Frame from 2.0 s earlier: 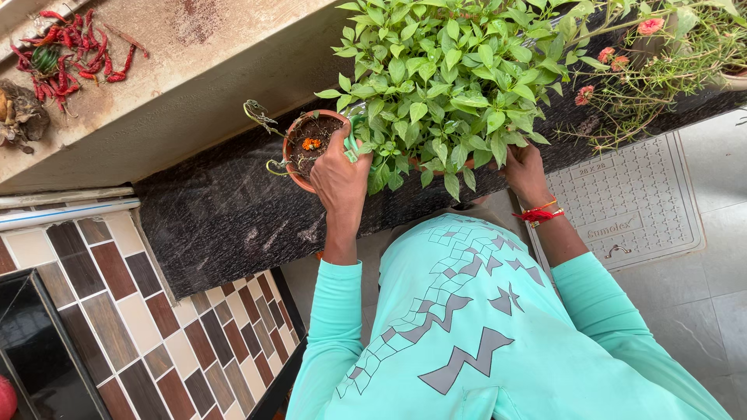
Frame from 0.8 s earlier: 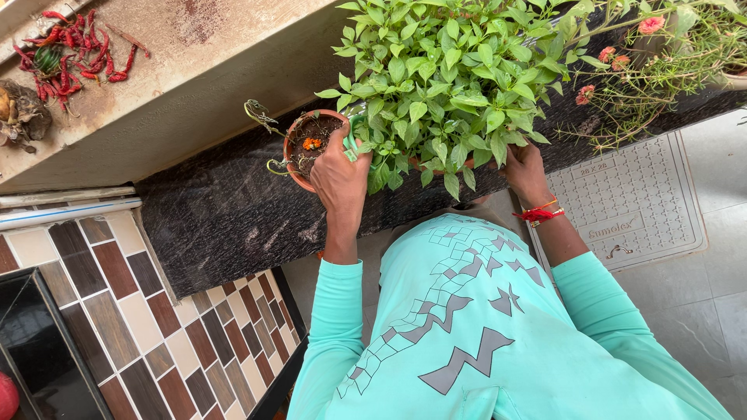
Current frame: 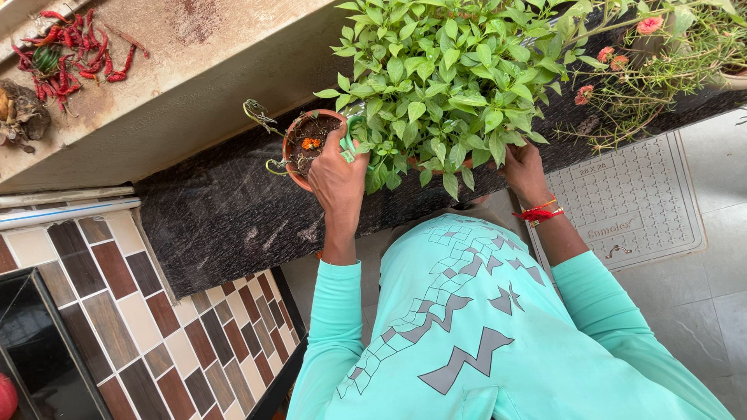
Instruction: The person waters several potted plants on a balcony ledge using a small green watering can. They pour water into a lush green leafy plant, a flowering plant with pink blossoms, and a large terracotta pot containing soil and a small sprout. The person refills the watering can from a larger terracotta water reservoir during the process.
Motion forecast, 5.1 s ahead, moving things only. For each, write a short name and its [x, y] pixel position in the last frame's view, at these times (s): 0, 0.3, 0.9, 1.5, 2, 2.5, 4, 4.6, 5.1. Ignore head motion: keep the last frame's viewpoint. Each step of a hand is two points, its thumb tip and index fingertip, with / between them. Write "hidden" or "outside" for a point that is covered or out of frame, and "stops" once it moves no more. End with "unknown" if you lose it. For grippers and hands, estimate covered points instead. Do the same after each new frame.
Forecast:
small green plastic watering mug: [361, 145] [358, 163] [374, 198] [437, 205] [450, 200] [450, 195] [465, 195] stops
left hand: [358, 144]/[344, 128] [347, 154]/[331, 135] [353, 206]/[339, 192] [416, 214]/[398, 198] [427, 209]/[412, 189] [437, 201]/[414, 186] [454, 194]/[422, 184] [456, 189]/[423, 180] [457, 187]/[423, 180]
right hand: [500, 143]/[494, 138] [501, 144]/[497, 137] [508, 144]/[499, 143] [510, 148]/[496, 143] [502, 163]/[502, 134] [493, 160]/[495, 138] stops

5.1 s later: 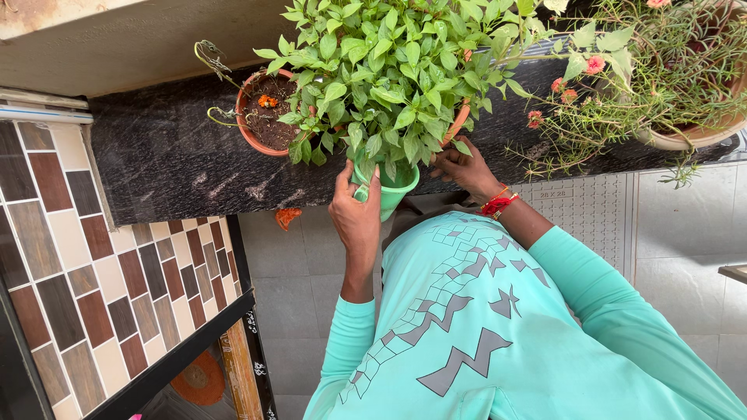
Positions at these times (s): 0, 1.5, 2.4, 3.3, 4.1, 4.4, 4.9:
small green plastic watering mug: [386, 182] [388, 184] [387, 181] [325, 187] [328, 169] stops
left hand: [376, 172]/[349, 159] [373, 181]/[347, 167] [372, 175]/[348, 161] [305, 191]/[288, 173] [316, 162]/[305, 152] [318, 155]/[307, 148] [319, 155]/[307, 146]
right hand: [437, 159]/[458, 136] [461, 166]/[460, 150] [460, 131]/[455, 113] [457, 125]/[458, 121] [458, 132]/[458, 118] stops

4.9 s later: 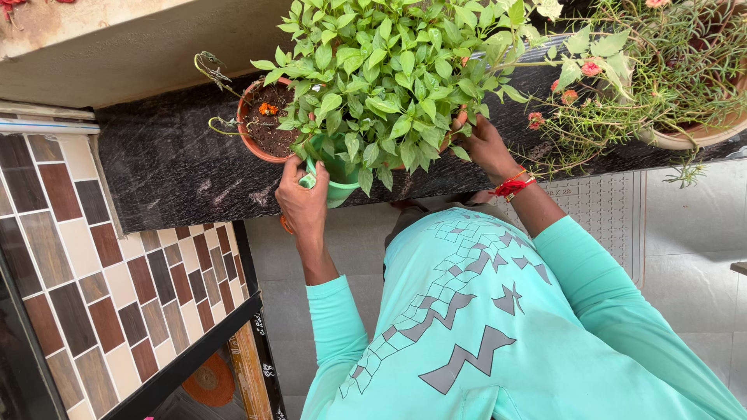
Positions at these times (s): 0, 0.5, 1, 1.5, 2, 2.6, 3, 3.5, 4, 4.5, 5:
right hand: [457, 133]/[455, 117] [455, 134]/[454, 116] [456, 133]/[455, 117] [456, 133]/[455, 119] [457, 133]/[456, 119] [457, 132]/[457, 118] [459, 134]/[459, 118] [465, 132]/[461, 122] [471, 135]/[474, 122] [468, 142]/[476, 123] [470, 135]/[466, 127]

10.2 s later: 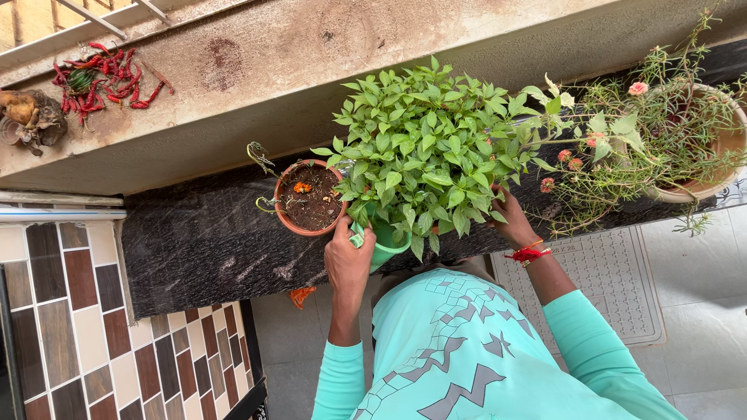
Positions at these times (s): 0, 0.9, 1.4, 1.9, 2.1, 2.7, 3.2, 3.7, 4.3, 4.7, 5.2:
right hand: [491, 199]/[485, 190] [491, 199]/[486, 189] [491, 198]/[485, 189] [489, 198]/[484, 188] [489, 197]/[484, 188] [490, 199]/[484, 189] [490, 200]/[484, 191] [489, 200]/[483, 191] [487, 203]/[481, 196] [491, 211]/[490, 203] [494, 212]/[493, 204]

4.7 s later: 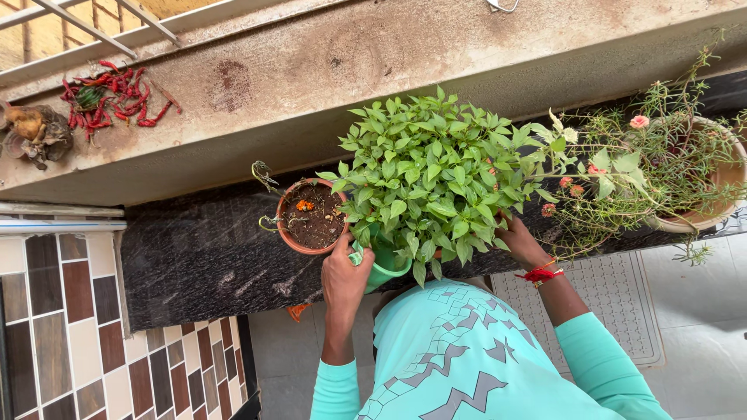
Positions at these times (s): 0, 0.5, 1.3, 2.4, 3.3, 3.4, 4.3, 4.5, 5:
small green plastic watering mug: [383, 259] [382, 260] [386, 258] [385, 262] [399, 277] [404, 280] [491, 305] [540, 303] [650, 273]
left hand: [369, 249]/[356, 239] [369, 251]/[358, 243] [373, 249]/[361, 244] [372, 251]/[362, 249] [381, 279]/[365, 265] [385, 283]/[369, 266] [470, 300]/[463, 277] [518, 294]/[511, 270] [627, 267]/[614, 243]
right hand: [493, 229]/[491, 221] [495, 230]/[494, 222] [490, 222]/[483, 214] [488, 220]/[480, 211] [486, 220]/[481, 210] [488, 218]/[482, 210] [607, 350]/[592, 353] [630, 376]/[616, 375] [696, 374]/[685, 378]

